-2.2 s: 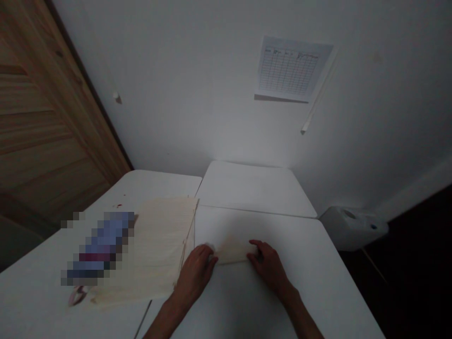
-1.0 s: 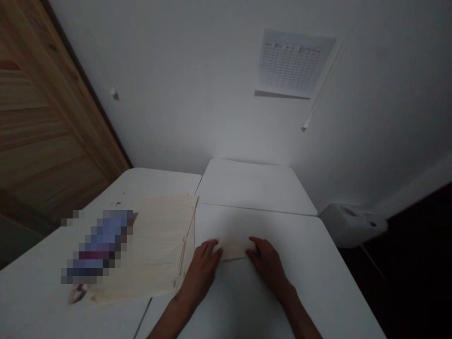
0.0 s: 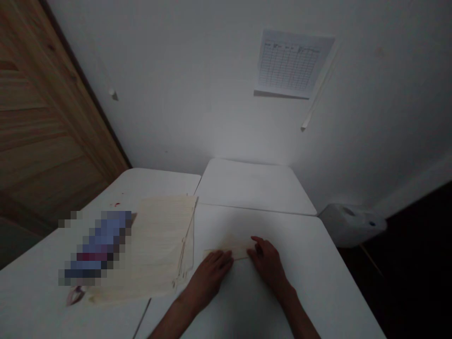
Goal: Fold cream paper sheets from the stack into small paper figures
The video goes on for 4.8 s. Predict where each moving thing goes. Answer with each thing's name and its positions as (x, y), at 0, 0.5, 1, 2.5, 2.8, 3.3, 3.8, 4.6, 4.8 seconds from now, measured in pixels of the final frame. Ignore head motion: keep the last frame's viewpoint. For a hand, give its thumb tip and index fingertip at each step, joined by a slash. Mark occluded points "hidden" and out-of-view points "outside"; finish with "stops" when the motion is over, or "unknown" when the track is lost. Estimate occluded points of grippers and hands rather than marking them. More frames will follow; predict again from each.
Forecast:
left hand: (216, 270)/(234, 262) (221, 266)/(234, 262) (219, 268)/(234, 263) (220, 266)/(233, 261) (222, 265)/(235, 260) (208, 272)/(223, 261) (197, 276)/(210, 261) (223, 275)/(234, 256) (226, 278)/(234, 256)
right hand: (251, 250)/(251, 238) (253, 251)/(252, 238) (246, 265)/(237, 262) (262, 260)/(254, 254) (251, 266)/(239, 255) (251, 266)/(239, 255) (252, 266)/(240, 255) (252, 266)/(239, 255) (248, 267)/(237, 255)

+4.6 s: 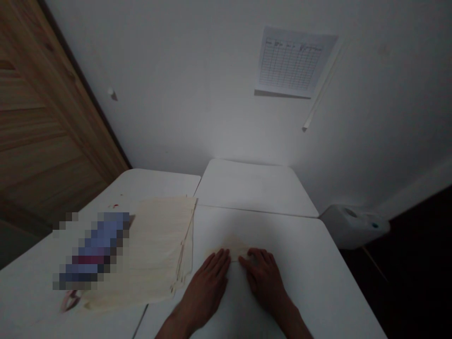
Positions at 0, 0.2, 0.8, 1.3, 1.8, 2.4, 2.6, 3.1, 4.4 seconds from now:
folded cream paper: (234, 250) (234, 250) (232, 250) (233, 251) (230, 249) (232, 247) (232, 247) (230, 252) (229, 264)
left hand: (222, 279)/(234, 259) (226, 283)/(234, 260) (224, 285)/(225, 259) (218, 284)/(214, 259) (214, 259)/(215, 245) (216, 257)/(219, 246) (215, 256)/(218, 248) (212, 257)/(216, 252) (207, 271)/(218, 268)
right hand: (252, 270)/(239, 259) (248, 271)/(237, 258) (253, 273)/(237, 259) (275, 274)/(259, 257) (245, 257)/(245, 235) (245, 255)/(241, 233) (247, 253)/(241, 239) (248, 252)/(245, 254) (243, 266)/(239, 263)

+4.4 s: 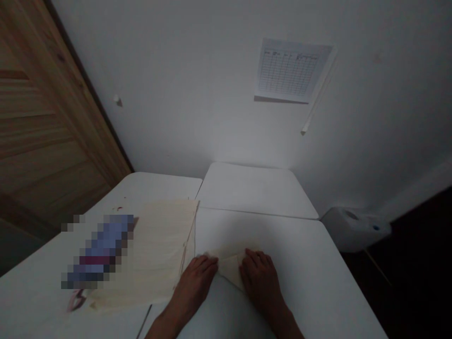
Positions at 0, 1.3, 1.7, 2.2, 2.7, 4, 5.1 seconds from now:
folded cream paper: (232, 266) (233, 258) stops
left hand: (210, 272)/(221, 269) (216, 267)/(218, 271) (216, 267)/(219, 265) (210, 264)/(214, 269) (205, 282)/(217, 272) (205, 292)/(220, 273) (206, 286)/(212, 269)
right hand: (245, 267)/(241, 264) (227, 281)/(223, 280) (229, 285)/(220, 279) stops

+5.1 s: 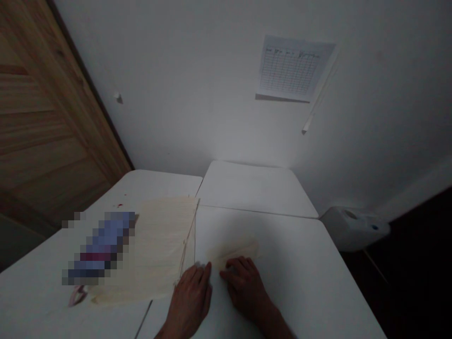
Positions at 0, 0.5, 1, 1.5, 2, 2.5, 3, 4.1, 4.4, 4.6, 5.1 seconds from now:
left hand: (205, 283)/(212, 266) (225, 290)/(235, 279) (238, 277)/(241, 270) (248, 269)/(250, 266) (247, 261)/(248, 265) (246, 259)/(248, 264) (245, 259)/(248, 264) (246, 256)/(247, 262) (246, 257)/(247, 263) (245, 256)/(248, 261) (239, 273)/(249, 271)
right hand: (227, 282)/(219, 277) (267, 252)/(264, 239) (256, 244)/(253, 234) (255, 249)/(254, 237) (263, 249)/(262, 243) (262, 266)/(253, 259) stops

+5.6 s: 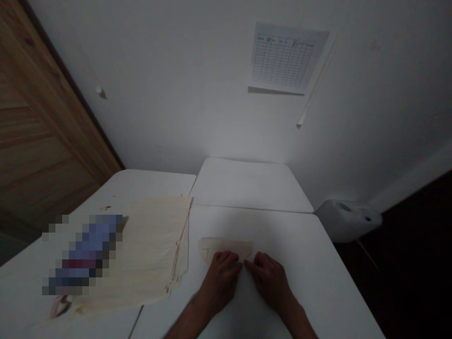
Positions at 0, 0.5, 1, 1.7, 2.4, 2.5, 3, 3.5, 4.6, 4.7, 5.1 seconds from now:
folded cream paper: (226, 249) (226, 249) (226, 249) (226, 249) (230, 256) (226, 257) (225, 263) (225, 269) stops
left hand: (234, 273)/(245, 269) (235, 274)/(244, 271) (236, 273)/(244, 270) (233, 274)/(244, 270) (215, 266)/(228, 258) (202, 257)/(212, 245) (203, 257)/(207, 247) (199, 261)/(205, 264) (212, 275)/(227, 262) (210, 278)/(229, 263) (209, 279)/(227, 265)
right hand: (253, 268)/(244, 264) (254, 268)/(245, 260) (255, 268)/(245, 260) (257, 265)/(250, 254) (254, 254)/(255, 241) (251, 254)/(252, 239) (247, 256)/(246, 244) (250, 255)/(246, 255) (239, 261)/(233, 259) (238, 264)/(228, 256) (238, 265)/(225, 257)

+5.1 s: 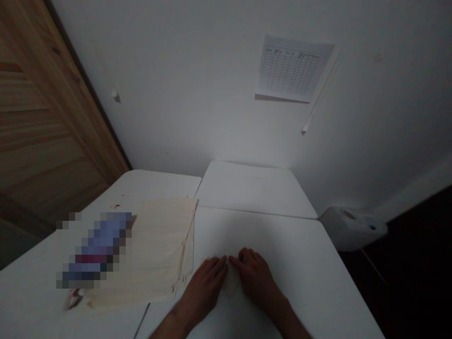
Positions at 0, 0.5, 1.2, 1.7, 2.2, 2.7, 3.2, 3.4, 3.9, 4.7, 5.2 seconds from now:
folded cream paper: (231, 273) (230, 273) (230, 274) (229, 273) (231, 260) (235, 264) (232, 261) (228, 256) (226, 254) stops
left hand: (213, 281)/(231, 267) (214, 279)/(216, 267) (206, 267)/(211, 260) (207, 267)/(208, 268) (209, 259)/(213, 260) (205, 273)/(217, 270) (200, 273)/(215, 265) (200, 268)/(215, 260) (208, 264)/(217, 259) (215, 257)/(216, 264) (208, 270)/(222, 264)
right hand: (242, 268)/(229, 259) (250, 268)/(243, 257) (249, 262)/(251, 258) (249, 263)/(245, 256) (252, 253)/(250, 255) (262, 269)/(254, 270) (253, 268)/(250, 271) (246, 264)/(233, 259) (226, 261)/(228, 262) (227, 259)/(224, 258) (228, 259)/(224, 258)

